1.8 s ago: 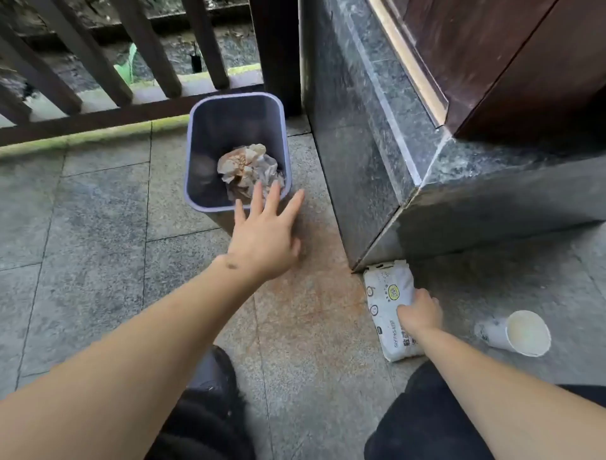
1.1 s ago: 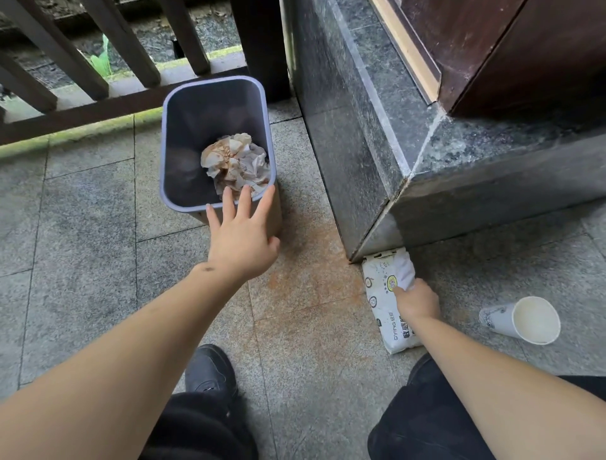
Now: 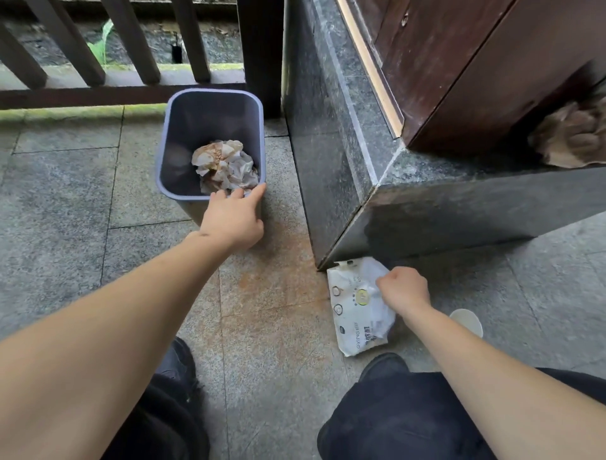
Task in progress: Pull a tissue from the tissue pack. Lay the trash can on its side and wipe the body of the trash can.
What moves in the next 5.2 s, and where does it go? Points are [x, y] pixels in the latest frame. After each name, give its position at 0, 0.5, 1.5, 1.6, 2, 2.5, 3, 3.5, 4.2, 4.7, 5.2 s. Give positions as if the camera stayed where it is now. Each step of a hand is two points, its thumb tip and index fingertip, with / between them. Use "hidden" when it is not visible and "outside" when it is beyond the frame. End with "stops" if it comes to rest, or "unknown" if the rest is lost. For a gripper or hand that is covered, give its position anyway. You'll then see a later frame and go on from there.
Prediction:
gray plastic trash can: [211, 152] [212, 152] [204, 171] [211, 191] [224, 310] [236, 328] [234, 346] [219, 340] [226, 321] [234, 305] [242, 301]
white tissue: [378, 294] [356, 278] [304, 244] [299, 245] [309, 246] [314, 270] [372, 355] [274, 305] [321, 299] [318, 298] [325, 276]
white printed tissue pack: [359, 307] [360, 311] [361, 324] stops
left hand: [255, 218]/[261, 180] [254, 215]/[270, 177] [234, 158]/[237, 131] [214, 150]/[215, 129] [155, 242]/[148, 230] [199, 290]/[157, 266] [210, 329]/[159, 295] [179, 307]/[165, 287] [184, 287]/[191, 303] [181, 256]/[186, 251] [209, 238]/[199, 206]
right hand: [386, 278]/[385, 283] [368, 267]/[367, 274] [310, 223]/[310, 230] [310, 225]/[308, 232] [308, 222]/[305, 215] [325, 258]/[320, 246] [378, 283]/[407, 331] [311, 279]/[274, 267] [316, 282]/[313, 276] [337, 251]/[309, 266] [340, 277]/[331, 263]

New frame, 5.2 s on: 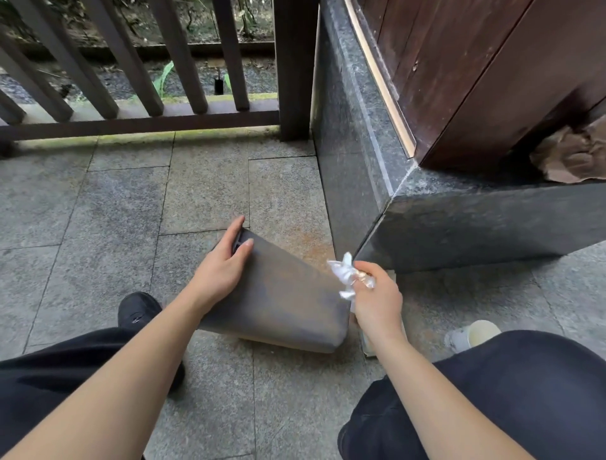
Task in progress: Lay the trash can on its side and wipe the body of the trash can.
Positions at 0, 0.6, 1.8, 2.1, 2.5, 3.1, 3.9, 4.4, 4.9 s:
gray plastic trash can: [275, 296] [274, 305] [278, 305] [296, 302] [284, 302] [283, 301] [292, 294] [284, 302] [283, 306]
white tissue: [347, 275] [328, 286] [345, 292] [260, 271] [351, 298] [350, 298] [269, 283] [358, 301] [299, 291]
left hand: [251, 240]/[244, 213] [241, 259]/[231, 236] [244, 254]/[237, 233] [249, 251]/[240, 231] [252, 252]/[244, 229] [250, 252]/[243, 231] [250, 255]/[243, 233] [239, 255]/[232, 234] [242, 261]/[233, 240]
right hand: [361, 277]/[353, 265] [337, 304]/[334, 282] [345, 307]/[348, 287] [262, 315]/[257, 276] [354, 322]/[357, 293] [356, 323]/[358, 289] [283, 341]/[272, 292] [363, 319]/[369, 296] [313, 326]/[304, 281]

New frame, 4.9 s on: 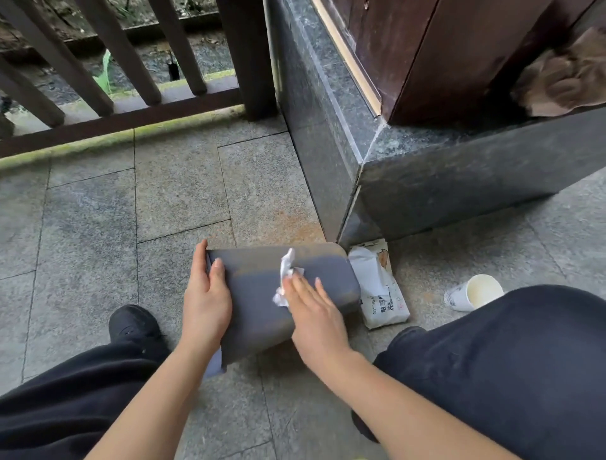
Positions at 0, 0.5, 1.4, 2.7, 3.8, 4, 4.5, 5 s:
gray plastic trash can: [270, 299] [264, 305] [264, 314] [261, 298] [250, 301] [243, 302] [274, 320] [275, 315]
white tissue: [285, 280] [386, 275] [345, 288] [207, 286] [315, 266] [291, 268] [298, 274] [261, 285]
left hand: [218, 260]/[204, 239] [193, 268]/[184, 251] [209, 268]/[219, 249] [196, 250]/[195, 239] [210, 245]/[201, 226] [196, 242]/[192, 224] [203, 276]/[207, 264] [207, 259]/[214, 249]
right hand: [305, 314]/[288, 270] [378, 288]/[376, 286] [354, 295]/[349, 281] [229, 327]/[210, 288] [326, 291]/[317, 252] [305, 298]/[293, 248] [314, 300]/[306, 256] [276, 320]/[261, 272]

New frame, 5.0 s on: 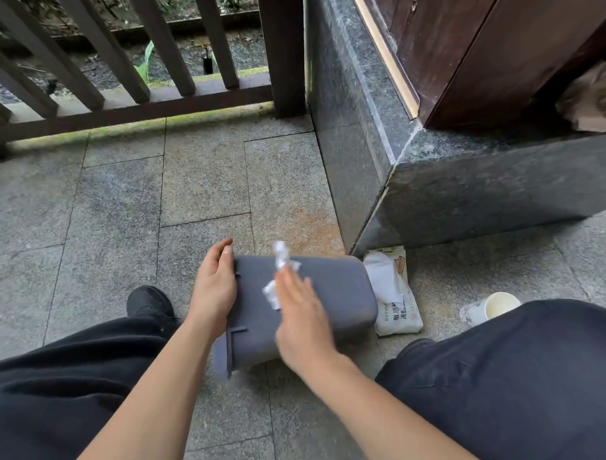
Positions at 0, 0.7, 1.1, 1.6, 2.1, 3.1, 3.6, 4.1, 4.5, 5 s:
gray plastic trash can: [289, 308] [267, 299] [269, 298] [264, 301] [267, 299] [282, 291] [271, 298] [268, 303] [274, 304] [263, 300]
white tissue: [278, 277] [328, 270] [325, 251] [314, 285] [305, 279] [258, 258] [319, 268] [292, 266] [305, 279] [344, 298]
left hand: [228, 246]/[235, 238] [211, 238]/[220, 229] [212, 235]/[219, 225] [218, 231]/[224, 225] [214, 231]/[218, 223] [229, 228]/[237, 216] [226, 232]/[230, 219] [232, 243]/[247, 234] [265, 266]/[260, 237] [226, 252]/[230, 243]
right hand: [290, 314]/[279, 264] [344, 279]/[337, 264] [340, 264]/[321, 254] [331, 285]/[330, 285] [310, 288]/[312, 268] [258, 297]/[250, 263] [325, 278]/[321, 264] [297, 276]/[291, 262] [309, 286]/[308, 266] [347, 304]/[350, 281]

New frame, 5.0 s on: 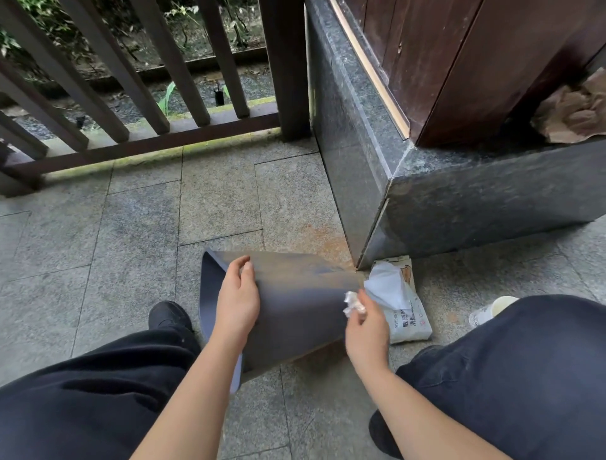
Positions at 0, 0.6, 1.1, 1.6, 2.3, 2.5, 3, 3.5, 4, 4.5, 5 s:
gray plastic trash can: [279, 305] [272, 297] [274, 296] [270, 319] [262, 322] [259, 321] [260, 323] [257, 326] [271, 327] [275, 320] [272, 324]
white tissue: [354, 304] [321, 285] [297, 279] [290, 283] [344, 298] [300, 277] [331, 285] [261, 293] [323, 256] [350, 301] [338, 312]
left hand: [245, 262]/[248, 255] [259, 255]/[250, 237] [237, 268]/[238, 257] [234, 260]/[238, 262] [218, 252]/[218, 253] [223, 252]/[219, 249] [220, 258]/[214, 248] [237, 262]/[234, 251] [236, 282]/[231, 259] [239, 280]/[225, 254] [223, 277]/[214, 263]
right hand: [356, 308]/[359, 288] [329, 299]/[323, 280] [311, 299]/[300, 278] [297, 299]/[290, 284] [349, 303]/[344, 293] [308, 290]/[298, 277] [333, 297]/[329, 286] [267, 305]/[258, 282] [339, 257]/[329, 245] [359, 306]/[351, 297] [347, 324]/[339, 300]

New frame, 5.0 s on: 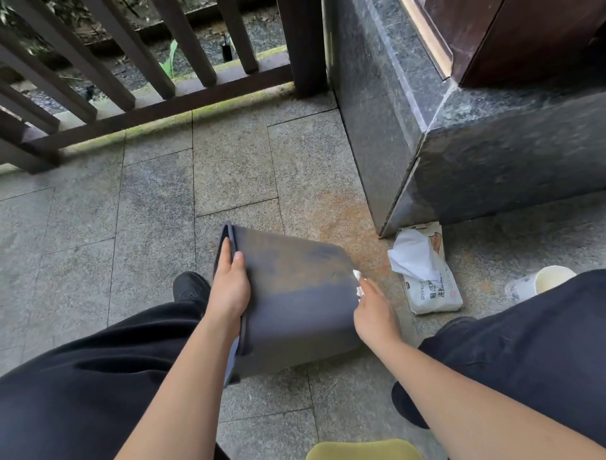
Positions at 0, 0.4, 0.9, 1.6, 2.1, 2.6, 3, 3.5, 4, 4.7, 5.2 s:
gray plastic trash can: [289, 299] [296, 297] [300, 285] [290, 310] [288, 291] [288, 290] [288, 288] [294, 294] [294, 295] [292, 317] [301, 325]
white tissue: [359, 285] [256, 306] [371, 264] [352, 277] [297, 265] [353, 285] [291, 279] [269, 291] [283, 292] [350, 276] [385, 256]
left hand: [235, 252]/[226, 237] [239, 252]/[233, 235] [255, 256]/[246, 238] [247, 262]/[237, 240] [258, 239]/[250, 217] [258, 238]/[252, 215] [259, 237]/[252, 215] [254, 247]/[244, 222] [253, 253]/[241, 227] [262, 252]/[235, 238] [272, 241]/[264, 225]
right hand: [368, 298]/[360, 273] [257, 307]/[252, 269] [383, 281]/[372, 263] [358, 286]/[351, 273] [306, 288]/[294, 258] [361, 307]/[351, 278] [311, 307]/[296, 264] [286, 318]/[262, 275] [307, 319]/[278, 289] [371, 282]/[342, 281] [399, 255]/[374, 244]

